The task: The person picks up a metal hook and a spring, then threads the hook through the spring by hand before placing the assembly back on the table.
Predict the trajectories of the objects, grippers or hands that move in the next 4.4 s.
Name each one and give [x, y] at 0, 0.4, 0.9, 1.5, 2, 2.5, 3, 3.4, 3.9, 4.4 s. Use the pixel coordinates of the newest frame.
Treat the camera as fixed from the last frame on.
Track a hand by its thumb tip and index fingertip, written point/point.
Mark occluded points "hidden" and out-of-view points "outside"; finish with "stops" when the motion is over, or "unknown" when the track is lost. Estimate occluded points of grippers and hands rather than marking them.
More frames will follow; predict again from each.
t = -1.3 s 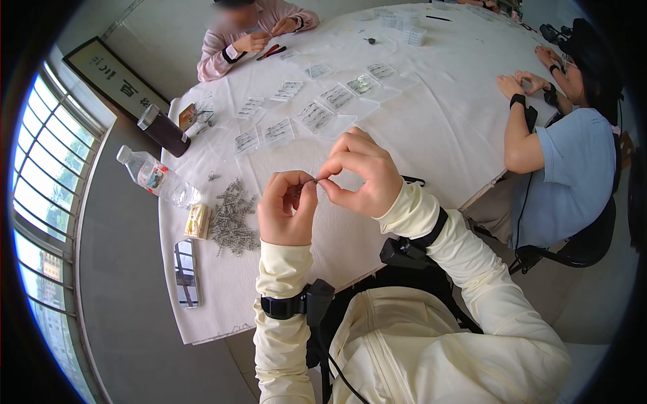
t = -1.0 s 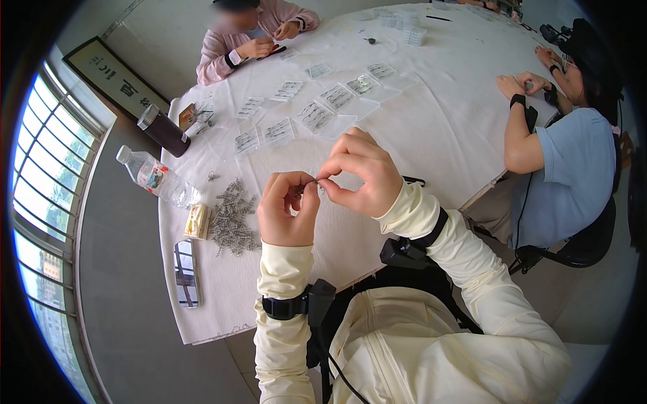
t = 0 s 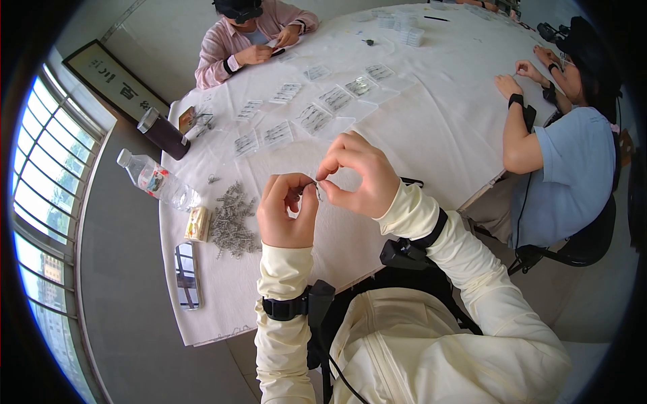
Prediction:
metal coil spring: [305, 186] [306, 187] [308, 184] [288, 169] [286, 165] [289, 168] [288, 167] [287, 167] [290, 169] [291, 173]
metal fishing hook: [319, 191] [318, 182] [323, 183] [307, 165] [302, 167] [311, 166] [312, 164] [313, 162] [314, 157] [310, 166]
left hand: [310, 189]/[307, 185] [312, 189]/[309, 184] [310, 187]/[308, 181] [295, 170]/[293, 162] [291, 170]/[289, 157] [297, 174]/[297, 158] [298, 172]/[296, 160] [297, 171]/[295, 160] [297, 172]/[297, 163] [299, 175]/[296, 168]
right hand: [329, 181]/[327, 177] [329, 181]/[328, 179] [331, 180]/[333, 175] [314, 177]/[310, 167] [312, 173]/[305, 162] [323, 168]/[317, 159] [326, 166]/[319, 155] [328, 163]/[322, 152] [329, 157]/[324, 149] [324, 171]/[315, 158]

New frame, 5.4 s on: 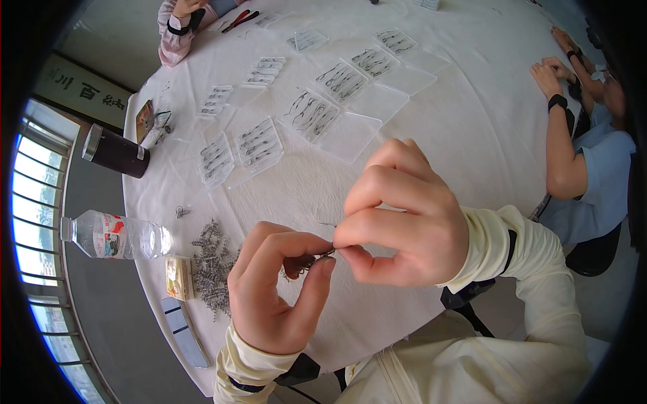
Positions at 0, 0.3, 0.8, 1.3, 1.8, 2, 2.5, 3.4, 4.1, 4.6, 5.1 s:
metal coil spring: [311, 263] [316, 263] [308, 264] [309, 263] [310, 262] [311, 262] [308, 254] [307, 254] [315, 249] [304, 252] [305, 253]
metal fishing hook: [336, 248] [336, 247] [334, 247] [336, 249] [342, 245] [342, 242] [342, 237] [334, 245] [337, 239] [333, 243] [334, 244]
right hand: [359, 242]/[347, 244] [357, 242]/[345, 240] [355, 240]/[343, 237] [347, 245]/[350, 243] [363, 238]/[365, 240] [363, 235]/[366, 240] [356, 234]/[363, 209] [354, 241]/[344, 239] [351, 238]/[355, 235] [357, 238]/[350, 238] [356, 242]/[346, 241]

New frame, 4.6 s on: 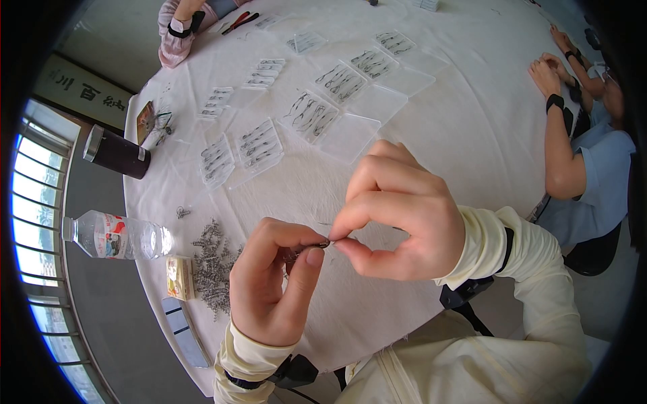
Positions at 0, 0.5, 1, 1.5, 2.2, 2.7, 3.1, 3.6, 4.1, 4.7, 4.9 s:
metal coil spring: [303, 250] [305, 252] [315, 252] [314, 251] [310, 242] [314, 235] [323, 243] [322, 245] [310, 256] stops
metal fishing hook: [332, 241] [333, 243] [337, 241] [338, 240] [333, 235] [342, 234] [344, 238] [341, 245] [351, 236] [345, 247] [338, 249]
left hand: [315, 253]/[314, 241] [320, 254]/[318, 243] [328, 253]/[325, 237] [326, 253]/[322, 242] [315, 245]/[318, 234] [309, 240]/[318, 229] [318, 248]/[331, 236] [321, 244]/[325, 232] [317, 259]/[320, 246] [324, 258]/[321, 245] [326, 258]/[321, 243]
right hand: [356, 237]/[348, 237] [355, 241]/[345, 239] [361, 236]/[352, 238] [355, 236]/[351, 230] [344, 242]/[342, 233] [370, 208]/[360, 205] [367, 215]/[357, 202] [349, 257]/[351, 241] [360, 237]/[352, 233] [356, 247]/[350, 246] [354, 246]/[351, 244]

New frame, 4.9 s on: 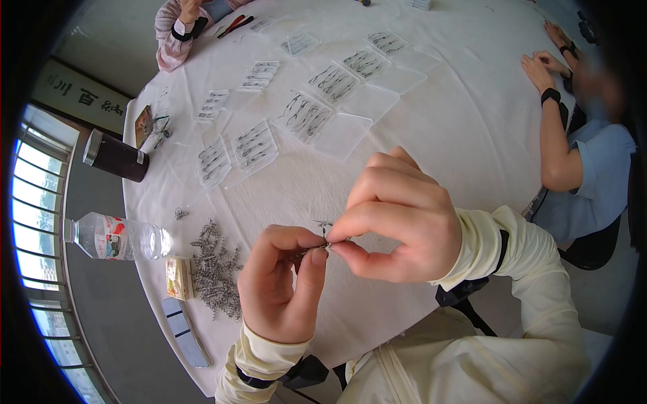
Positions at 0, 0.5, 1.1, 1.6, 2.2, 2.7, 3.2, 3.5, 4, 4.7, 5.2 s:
metal coil spring: [305, 251] [309, 252] [313, 246] [311, 240] [313, 241] [314, 243] [316, 242] [320, 244] [323, 246] [328, 243] [332, 244]
left hand: [319, 252]/[313, 238] [321, 250]/[316, 236] [323, 249]/[313, 229] [314, 240]/[313, 231] [303, 237]/[312, 235] [302, 240]/[316, 244] [300, 236]/[314, 235] [306, 242]/[320, 238] [307, 241]/[320, 239] [315, 246]/[324, 238] [326, 251]/[329, 236]
right hand: [347, 241]/[342, 238] [352, 235]/[347, 238] [350, 238]/[347, 231] [350, 235]/[347, 227] [347, 230]/[343, 228] [349, 233]/[343, 230] [351, 237]/[344, 234] [351, 234]/[343, 233] [349, 236]/[340, 235] [356, 233]/[346, 234] [357, 232]/[349, 231]

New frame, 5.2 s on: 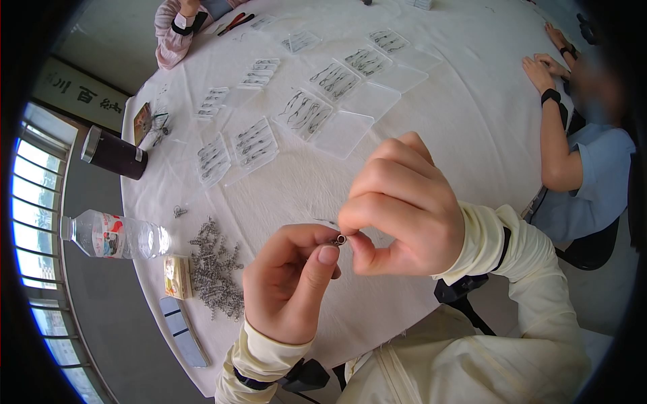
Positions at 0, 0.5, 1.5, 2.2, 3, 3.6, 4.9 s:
metal coil spring: [335, 242] [312, 256] [311, 255] [324, 236] hidden hidden hidden
metal fishing hook: [344, 236] [337, 252] [336, 244] [331, 233] [330, 230] [331, 235] [330, 236]
left hand: [329, 250]/[332, 235] [323, 259]/[322, 246] [325, 254]/[318, 244] [317, 243]/[314, 234] stops
right hand: [360, 230]/[353, 229] [356, 246]/[350, 245] [352, 243]/[348, 238] [340, 237]/[343, 228] [343, 238]/[345, 228] [343, 238]/[345, 229] [346, 239]/[339, 233]

